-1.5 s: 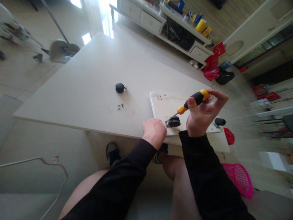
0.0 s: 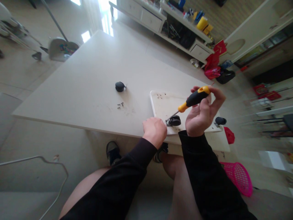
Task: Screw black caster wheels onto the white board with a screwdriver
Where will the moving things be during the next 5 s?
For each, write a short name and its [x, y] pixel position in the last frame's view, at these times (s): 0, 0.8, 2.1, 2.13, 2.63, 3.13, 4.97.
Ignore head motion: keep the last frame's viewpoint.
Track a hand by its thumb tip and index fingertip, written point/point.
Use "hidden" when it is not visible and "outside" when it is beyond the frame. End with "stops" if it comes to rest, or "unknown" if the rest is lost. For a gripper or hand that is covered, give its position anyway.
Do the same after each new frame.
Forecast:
yellow and black screwdriver: [190, 101] [190, 102] [190, 102] [190, 102] [189, 101] [219, 102] [193, 123]
white board with casters: [179, 110] [179, 110] [179, 110] [179, 110] [179, 110] [184, 111] [188, 111]
right hand: [200, 101]/[209, 90] [190, 100]/[207, 87] [192, 99]/[204, 87] [191, 99]/[204, 87] [191, 98]/[205, 85] [240, 101]/[264, 91] [203, 114]/[199, 113]

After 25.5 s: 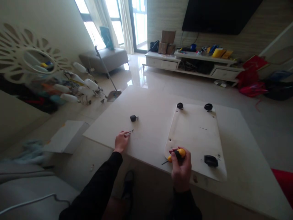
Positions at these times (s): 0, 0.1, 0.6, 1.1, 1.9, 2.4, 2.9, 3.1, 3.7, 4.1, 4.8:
yellow and black screwdriver: [176, 156] [176, 154] [199, 164] [219, 170] [206, 162] [205, 161] [204, 161] [203, 160] [203, 160] [203, 161] [202, 158]
small dark screw: hidden hidden [133, 137] [167, 155] [164, 153] [166, 155] [167, 154] [167, 154] [167, 155] [167, 157] [166, 153]
left hand: [129, 134]/[130, 133] [130, 134]/[130, 133] [137, 138]/[137, 140] [169, 158]/[165, 155] [165, 156]/[163, 150] [167, 157]/[165, 151] [168, 156]/[167, 155] [168, 156]/[167, 154] [169, 158]/[166, 155] [169, 159]/[167, 156] [168, 156]/[165, 152]
right hand: [173, 152]/[177, 148] [174, 150]/[179, 147] [199, 160]/[206, 157] [235, 170]/[238, 168] [226, 163]/[223, 159] [223, 160]/[220, 159] [223, 160]/[216, 160] [223, 159]/[216, 159] [222, 159]/[216, 159] [221, 158]/[215, 159] [219, 159]/[216, 158]

